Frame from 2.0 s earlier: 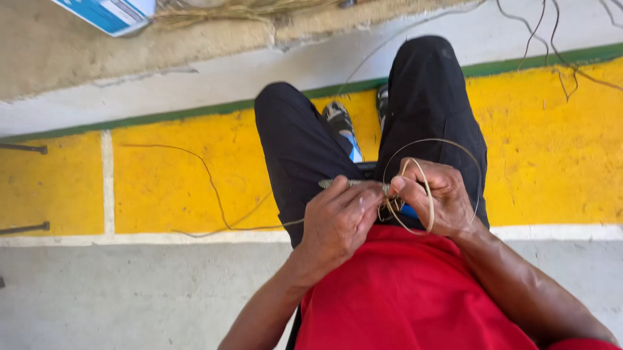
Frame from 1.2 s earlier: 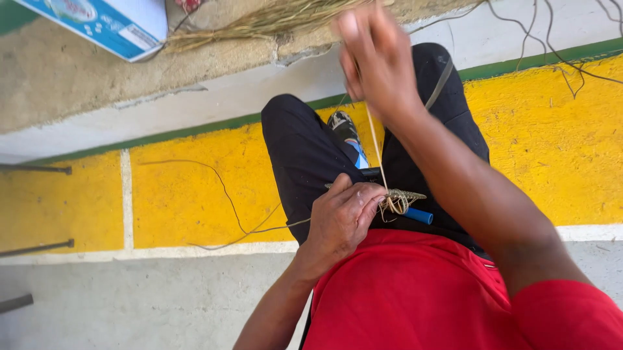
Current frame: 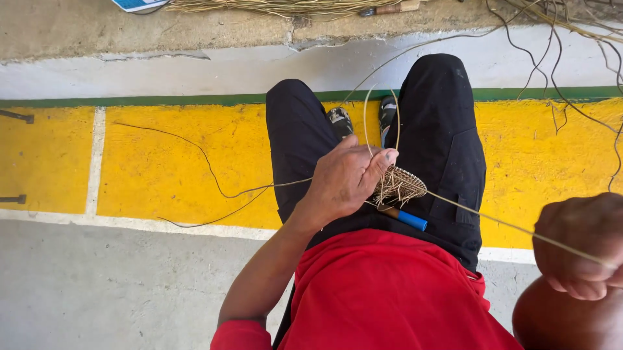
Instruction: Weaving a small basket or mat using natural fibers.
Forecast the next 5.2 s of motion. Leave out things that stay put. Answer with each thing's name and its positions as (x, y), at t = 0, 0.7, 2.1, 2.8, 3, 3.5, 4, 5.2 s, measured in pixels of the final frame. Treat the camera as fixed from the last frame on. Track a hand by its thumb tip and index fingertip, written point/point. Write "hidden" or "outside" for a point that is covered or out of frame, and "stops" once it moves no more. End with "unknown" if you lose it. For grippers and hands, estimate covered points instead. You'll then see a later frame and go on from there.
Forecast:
small round woven fiber mat: (387, 184) (386, 184) (389, 199) (383, 188) (376, 192) (377, 196) (375, 191) (384, 195)
long pale weaving strand: (535, 235) (431, 188) (474, 216) (414, 190) (402, 210) (414, 219) (433, 198) (426, 199)
left hand: (394, 156)/(387, 163) (380, 172)/(393, 159) (384, 193)/(405, 178) (380, 184)/(387, 154) (355, 206)/(347, 178) (356, 196)/(353, 189) (352, 207)/(349, 195) (361, 203)/(371, 195)
right hand: (533, 226)/(508, 239) (405, 185)/(408, 177) (402, 177)/(392, 173) (400, 191)/(399, 178) (402, 210)/(399, 197) (413, 219)/(401, 209) (414, 205)/(407, 194) (406, 217)/(392, 210)

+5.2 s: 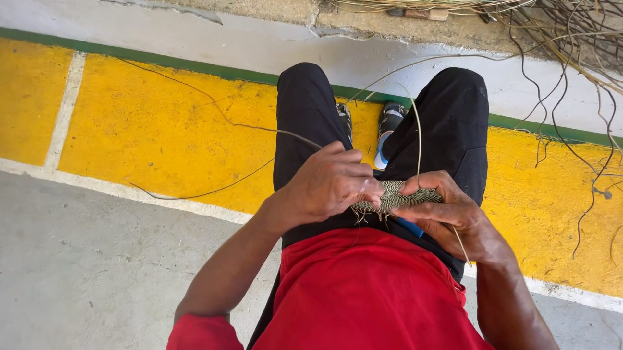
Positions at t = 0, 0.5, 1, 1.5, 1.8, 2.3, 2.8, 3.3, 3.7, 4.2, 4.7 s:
small round woven fiber mat: (392, 196) (398, 190) (393, 187) (389, 188) (394, 195) (400, 187) (413, 193) (418, 196) (411, 196) stops
long pale weaving strand: (433, 206) (449, 203) (420, 209) (430, 212) (426, 225) (438, 206) (472, 185) (485, 196) (469, 191) (442, 149) (432, 161)
left hand: (369, 201)/(381, 194) (369, 208)/(369, 202) (377, 211)/(379, 187) (375, 211)/(385, 197) (377, 205)/(378, 196) (392, 196)/(392, 181) (421, 182)/(422, 175) (423, 186)/(429, 179) (414, 184)/(419, 176) (409, 186)/(417, 182) (412, 185)/(416, 180)
right hand: (408, 221)/(398, 213) (416, 231)/(410, 199) (416, 205)/(418, 191) (410, 216)/(406, 202) (411, 221)/(406, 212) (428, 199)/(424, 188) (439, 166)/(435, 162) (464, 183)/(456, 197) (433, 165)/(415, 163) (462, 110)/(446, 105) (457, 132)/(446, 128)

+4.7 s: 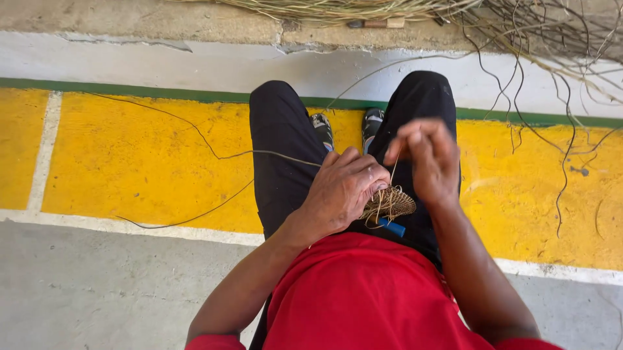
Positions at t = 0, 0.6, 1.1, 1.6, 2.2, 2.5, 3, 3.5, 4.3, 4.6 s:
long pale weaving strand: (396, 161) (443, 144) (389, 160) (388, 109) (422, 200) (428, 206) (429, 203) (407, 234) (416, 212) (402, 230)
left hand: (381, 187)/(384, 181) (373, 177)/(381, 174) (395, 181)/(386, 167) (387, 170)/(385, 167) (371, 181)/(386, 164) (372, 182)/(389, 165) (369, 182)/(390, 167) (371, 191)/(392, 178) (362, 205)/(383, 188) (376, 202)/(396, 183)
right hand: (414, 132)/(405, 130) (600, 59)/(585, 56) (410, 189)/(403, 174) (515, 221)/(510, 218) (392, 195)/(400, 189) (392, 196)/(399, 189) (396, 191)/(404, 186) (397, 202)/(396, 191) (411, 183)/(406, 177) (395, 212)/(397, 203)

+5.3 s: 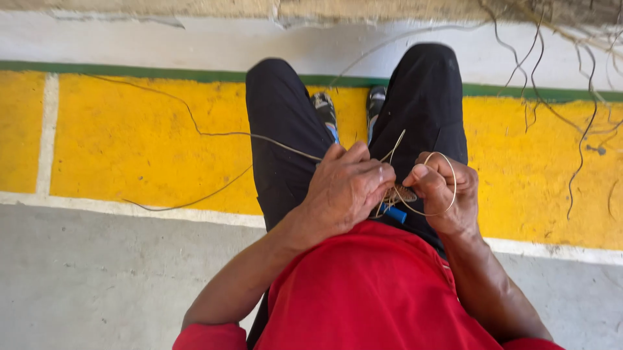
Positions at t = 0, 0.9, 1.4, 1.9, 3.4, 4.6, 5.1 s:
long pale weaving strand: (443, 160) (404, 159) (427, 141) (458, 158) (433, 164) (428, 109) (441, 157)
left hand: (388, 197)/(390, 188) (382, 191)/(402, 182) (381, 186)/(401, 180) (380, 175)/(391, 165) (376, 179)/(394, 162) (370, 193)/(396, 178) (382, 173)/(391, 165)
right hand: (421, 171)/(419, 189) (428, 139)/(420, 119) (426, 58)/(412, 64) outside/(622, 126) (394, 185)/(398, 181) (442, 91)/(441, 97) (400, 152)/(404, 152)

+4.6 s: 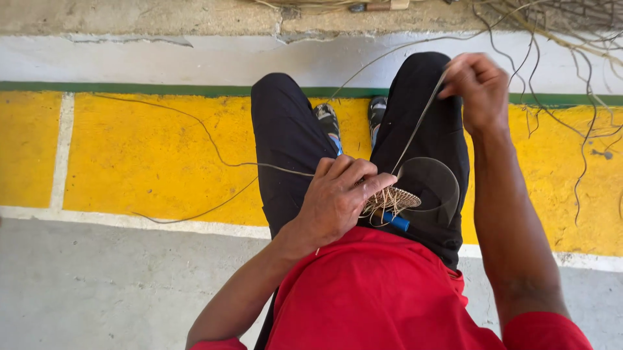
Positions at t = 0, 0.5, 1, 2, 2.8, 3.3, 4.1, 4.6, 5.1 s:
small round woven fiber mat: (383, 197) (383, 192) (387, 199) (385, 194) (387, 195) (386, 185) stops
long pale weaving strand: (426, 109) (439, 157) (422, 174) (404, 115) (399, 103) (478, 145) (427, 193) (422, 160) (430, 169)
left hand: (369, 193)/(395, 178) (381, 173)/(390, 165) (384, 183)/(403, 173) (380, 181)/(398, 170) (389, 179)/(402, 175) (385, 161)/(399, 157) (390, 152)/(393, 146) (378, 159)/(395, 137) (377, 163)/(397, 139)
right hand: (440, 91)/(439, 97) (398, 152)/(402, 152) (419, 163)/(418, 173) (431, 80)/(423, 68) outside/(404, 6) outside (439, 236)/(429, 232) (408, 164)/(416, 158) (407, 165)/(414, 161)

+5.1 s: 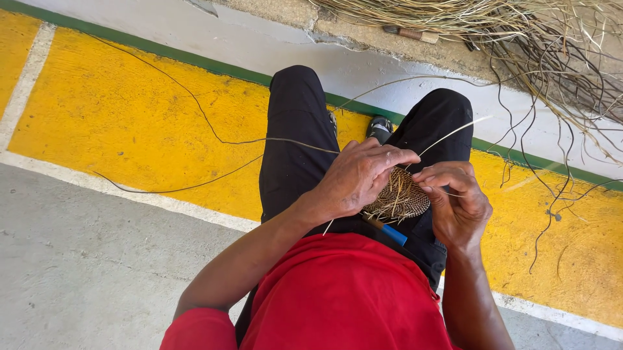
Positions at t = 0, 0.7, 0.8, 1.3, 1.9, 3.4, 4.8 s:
small round woven fiber mat: (395, 193) (393, 199) (392, 202) (398, 209) (398, 204) (392, 199) (376, 210)
long pale weaving strand: (443, 190) (424, 241) (421, 240) (414, 145) (425, 166) (396, 105) (437, 197)
left hand: (389, 175)/(416, 155) (387, 183)/(417, 168) (384, 189)/(415, 175) (389, 195)/(392, 187) (392, 187)/(395, 181) (383, 180)/(395, 176) (361, 226)/(359, 214)
right hand: (420, 182)/(430, 180) (418, 182)/(418, 173) (410, 174)/(402, 168) (414, 141)/(411, 143) (402, 158)/(414, 167) (396, 110)/(409, 129) (393, 245)/(392, 228)

